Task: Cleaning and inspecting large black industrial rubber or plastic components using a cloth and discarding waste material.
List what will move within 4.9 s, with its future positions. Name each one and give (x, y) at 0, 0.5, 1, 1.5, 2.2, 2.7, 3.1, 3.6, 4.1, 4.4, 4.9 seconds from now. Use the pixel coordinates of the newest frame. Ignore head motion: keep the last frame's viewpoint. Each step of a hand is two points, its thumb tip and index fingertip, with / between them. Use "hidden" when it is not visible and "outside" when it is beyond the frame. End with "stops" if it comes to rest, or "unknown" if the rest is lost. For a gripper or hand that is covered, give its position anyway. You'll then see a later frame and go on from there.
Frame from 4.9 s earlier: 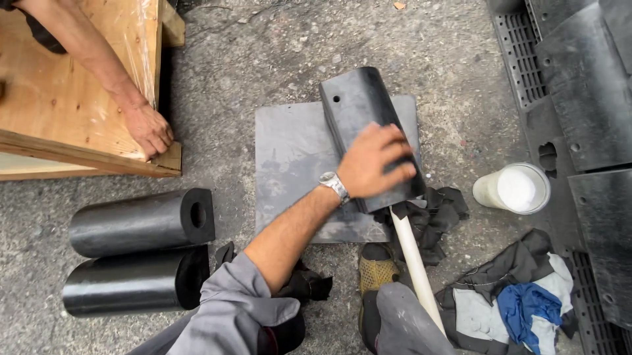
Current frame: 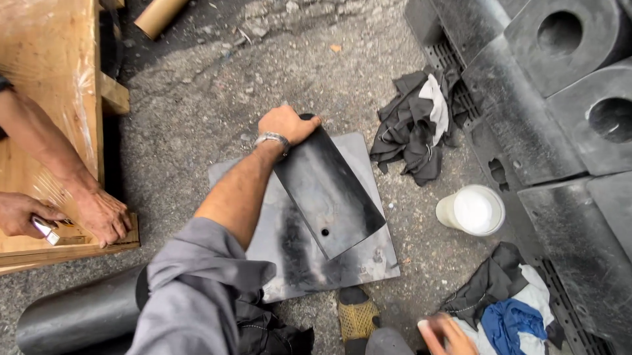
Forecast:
black rubber D-shaped fender: (326, 189) (291, 252) (315, 253) stops
blue cloth: (512, 323) (512, 323) (512, 323) (521, 322) (449, 328) (377, 305) (381, 306) (368, 322) (394, 302) (369, 334) (357, 306)
white plastic pipe: (429, 333) outside outside stops
left hand: (318, 124)/(292, 126) (231, 213)/(232, 228) (236, 268)/(247, 270) (244, 287)/(249, 294) outside/(413, 292) (367, 331)/(385, 303) (311, 271)/(330, 245) (333, 336)/(353, 311) (315, 353)/(313, 336) (336, 344)/(332, 305) (327, 317)/(332, 309)
right hand: (432, 337)/(417, 333) (359, 256)/(350, 262) (417, 257)/(417, 258) (505, 325)/(535, 328) (507, 349)/(467, 300) (439, 301)/(451, 261) (431, 351)/(432, 323) (372, 327)/(370, 290) (424, 304)/(413, 278) (398, 318)/(386, 291) (376, 301)/(364, 284)

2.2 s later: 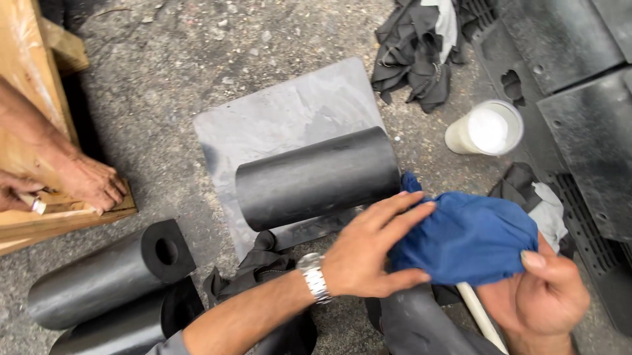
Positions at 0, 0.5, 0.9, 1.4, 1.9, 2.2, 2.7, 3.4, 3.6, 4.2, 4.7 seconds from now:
blue cloth: (466, 239) (395, 218) (394, 225) (381, 243) (403, 226) (383, 255) (367, 232) (368, 226) (351, 234) (370, 226) (506, 142)
left hand: (426, 273)/(428, 208) (385, 246)/(403, 215) (316, 198)/(335, 166) (351, 253)/(370, 226) (326, 284)/(323, 269) (353, 264)/(344, 228) (338, 243)/(342, 236) (332, 233)/(343, 230) (340, 237)/(349, 236) (363, 252)/(357, 220) (310, 252)/(323, 246)
right hand: (527, 250)/(482, 211) (455, 213)/(466, 172) (448, 263)/(447, 236) (382, 253)/(377, 218) (434, 224)/(421, 200) (409, 239)/(394, 216) (385, 227)/(370, 213) (408, 207)/(385, 198) (404, 204)/(391, 169) (391, 216)/(373, 200) (509, 136)/(520, 125)

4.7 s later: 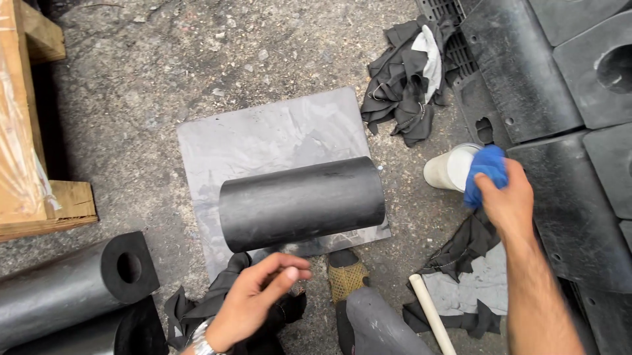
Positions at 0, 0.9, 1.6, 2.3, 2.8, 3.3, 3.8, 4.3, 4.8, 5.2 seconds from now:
black rubber D-shaped fender: (302, 204) (302, 204) (304, 209) (311, 207) (308, 208) (298, 211) (308, 213) (311, 213) (313, 203) (317, 187)
blue cloth: (486, 175) (464, 160) (332, 209) (238, 229) (242, 188) (221, 185) (282, 181) (355, 177) (327, 187) (243, 233)
left hand: (294, 273)/(307, 267) (220, 238)/(233, 234) (217, 234)/(227, 232) (202, 233)/(236, 222) (205, 235)/(239, 226) (216, 246)/(235, 232) (225, 246)/(240, 235) (228, 245)/(237, 233) (250, 234)/(255, 236) (224, 240)/(254, 224)
right hand: (488, 169)/(498, 159) (468, 179)/(465, 160) (291, 249)/(288, 208) (248, 250)/(226, 234) (243, 190)/(248, 180) (218, 191)/(227, 188) (239, 188)/(246, 182) (351, 174)/(350, 167) (327, 189)/(321, 171) (253, 258)/(232, 241)

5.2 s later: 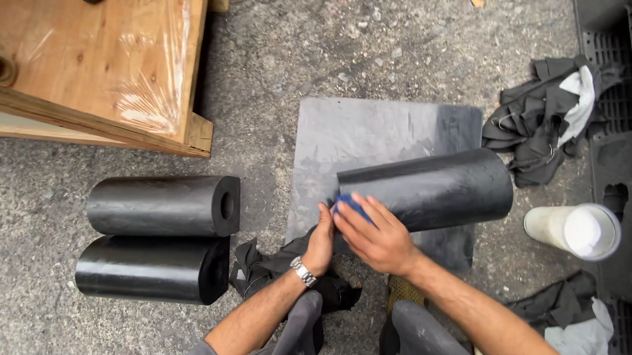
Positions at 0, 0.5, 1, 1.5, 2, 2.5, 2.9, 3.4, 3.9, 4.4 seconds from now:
black rubber D-shaped fender: (425, 192) (426, 197) (416, 168) (404, 164) (402, 164) (399, 171) (376, 193) (375, 193) (375, 176) (374, 174)
blue cloth: (351, 207) (418, 189) (352, 181) (334, 217) (345, 221) (488, 158) (401, 164) (424, 139) (429, 123) (435, 126)
left hand: (320, 208)/(341, 204) (369, 221)/(359, 223) (329, 182)/(347, 199) (318, 186)/(341, 195) (322, 192)/(345, 205) (355, 207)/(354, 203) (327, 216)/(338, 219) (313, 204)/(326, 211) (306, 189)/(328, 197) (303, 180)/(326, 193)
right hand: (350, 232)/(340, 210) (407, 215)/(413, 192) (352, 216)/(345, 193) (339, 253)/(323, 226) (355, 245)/(342, 226) (514, 148)/(514, 136) (418, 169)/(409, 163) (428, 148)/(428, 151) (428, 144)/(428, 129) (437, 145)/(434, 132)

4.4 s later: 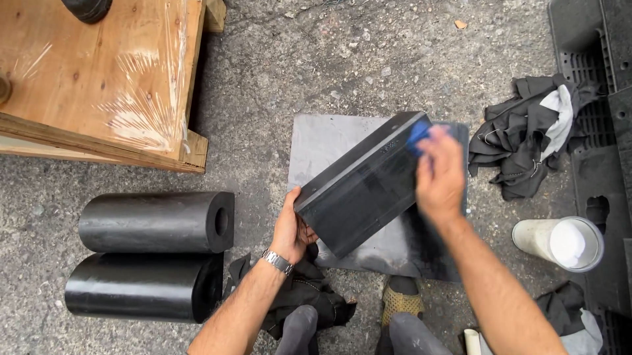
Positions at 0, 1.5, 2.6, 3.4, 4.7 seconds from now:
black rubber D-shaped fender: (365, 183) (383, 180) (370, 186) (367, 167) (372, 216)
blue cloth: (422, 137) (340, 220) (430, 133) (343, 217) (480, 206)
left hand: (296, 190)/(319, 203) (308, 193)/(331, 201) (306, 202)/(328, 210) (316, 207)/(329, 213) (391, 272)/(376, 234)
right hand: (424, 155)/(421, 143) (343, 241)/(332, 233) (412, 169)/(402, 147) (357, 229)/(345, 214) (485, 202)/(495, 192)

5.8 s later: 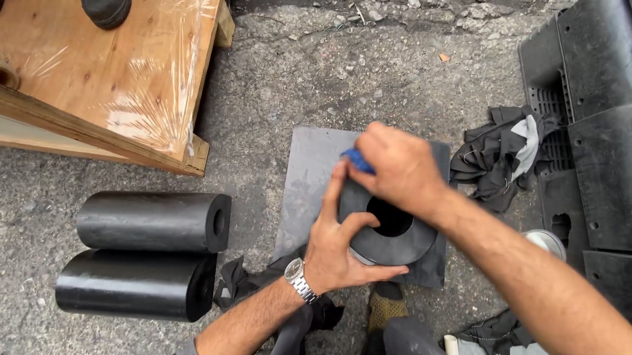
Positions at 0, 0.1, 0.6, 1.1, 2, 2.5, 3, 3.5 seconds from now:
black rubber D-shaped fender: (389, 212) (390, 212) (384, 216) (389, 215) (390, 212) (395, 205) (397, 194) (374, 173)
blue cloth: (357, 161) (382, 171) (353, 178) (440, 168) (393, 248) (359, 250) (425, 263) (423, 264)
left hand: (402, 266)/(378, 229) (401, 265)/(374, 220) (394, 265)/(380, 217) (385, 271)/(354, 205) (377, 267)/(333, 170) (376, 254)/(335, 171) (422, 252)/(395, 215) (348, 107)/(326, 128)
right hand: (353, 161)/(373, 150) (372, 179)/(387, 164) (334, 185)/(354, 170) (420, 152)/(444, 150) (394, 267)/(406, 250) (353, 269)/(367, 253) (423, 238)/(422, 229) (428, 252)/(412, 235)

